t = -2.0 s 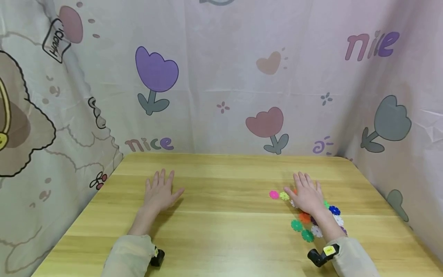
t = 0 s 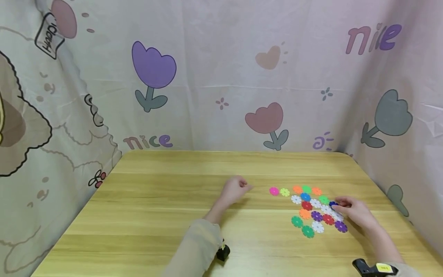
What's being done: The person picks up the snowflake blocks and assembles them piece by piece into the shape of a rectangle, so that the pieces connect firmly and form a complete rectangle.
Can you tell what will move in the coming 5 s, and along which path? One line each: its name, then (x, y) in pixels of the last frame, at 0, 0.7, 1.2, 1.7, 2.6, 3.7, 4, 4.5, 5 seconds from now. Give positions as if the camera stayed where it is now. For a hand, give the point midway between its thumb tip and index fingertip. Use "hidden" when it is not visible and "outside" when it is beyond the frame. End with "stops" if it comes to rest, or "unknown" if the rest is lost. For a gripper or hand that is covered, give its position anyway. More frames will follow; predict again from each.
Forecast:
pink snowflake block: (274, 192) (274, 191) (275, 191) (269, 191) (246, 187) (225, 187) stops
dark blue snowflake block: (334, 205) (334, 205) (334, 205) (336, 207) (325, 195) (250, 185) (243, 184) (239, 186) (238, 188)
left hand: (246, 187) (271, 190) (272, 196) (267, 196) (244, 188) (221, 187) stops
right hand: (334, 204) (331, 206) (332, 207) (334, 208) (321, 195) (246, 186) (238, 185) (235, 188) (234, 189)

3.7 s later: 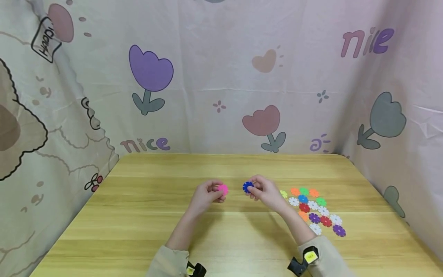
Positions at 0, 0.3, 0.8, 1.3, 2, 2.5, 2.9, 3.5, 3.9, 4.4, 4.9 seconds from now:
dark blue snowflake block: (248, 187) (240, 186) (236, 188) (235, 190) (233, 192) stops
right hand: (244, 188) (235, 187) (233, 190) (231, 192) (229, 194) stops

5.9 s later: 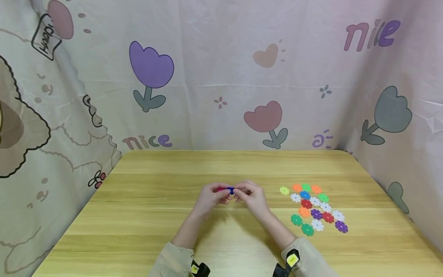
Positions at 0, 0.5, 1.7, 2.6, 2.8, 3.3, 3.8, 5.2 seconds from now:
yellow snowflake block: (284, 191) (284, 191) (283, 190) (287, 191) (285, 190) (265, 183) (241, 184) (235, 188)
right hand: (229, 192) (243, 183) (282, 189) (284, 193) (282, 190) (262, 184) (237, 185) (231, 188)

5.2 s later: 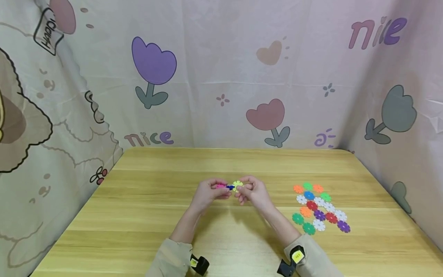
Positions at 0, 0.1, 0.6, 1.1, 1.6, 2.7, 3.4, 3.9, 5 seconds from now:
white snowflake block: (301, 199) (301, 199) (301, 199) (301, 199) (301, 199) (301, 199) (300, 199) (301, 200) (283, 184)
right hand: (233, 186) (232, 186) (230, 189) (229, 191) (229, 191) (284, 187) (298, 199) (298, 202) (279, 184)

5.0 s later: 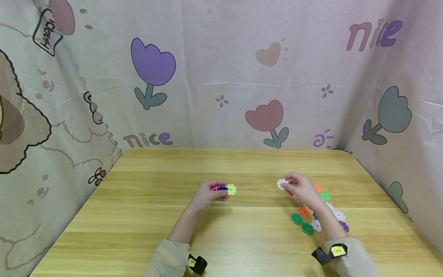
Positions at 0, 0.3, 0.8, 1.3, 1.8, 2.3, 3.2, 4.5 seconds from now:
white snowflake block: (282, 184) (269, 182) (247, 187) (243, 189) (242, 189) stops
right hand: (278, 184) (265, 182) (242, 187) (238, 190) (237, 190) (236, 192) (234, 195) (275, 179)

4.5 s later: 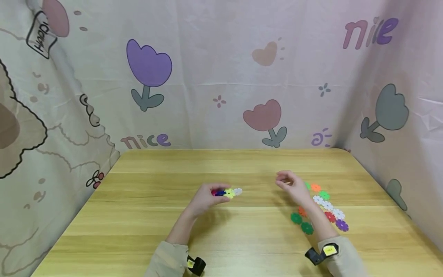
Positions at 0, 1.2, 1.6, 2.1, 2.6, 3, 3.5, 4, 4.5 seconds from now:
orange snowflake block: hidden (296, 188) (292, 187) (271, 185) (254, 187) (248, 189) (247, 191) stops
right hand: (274, 179) (292, 189) (288, 187) (268, 186) (250, 187) (244, 190) (243, 191) (241, 193) (240, 194)

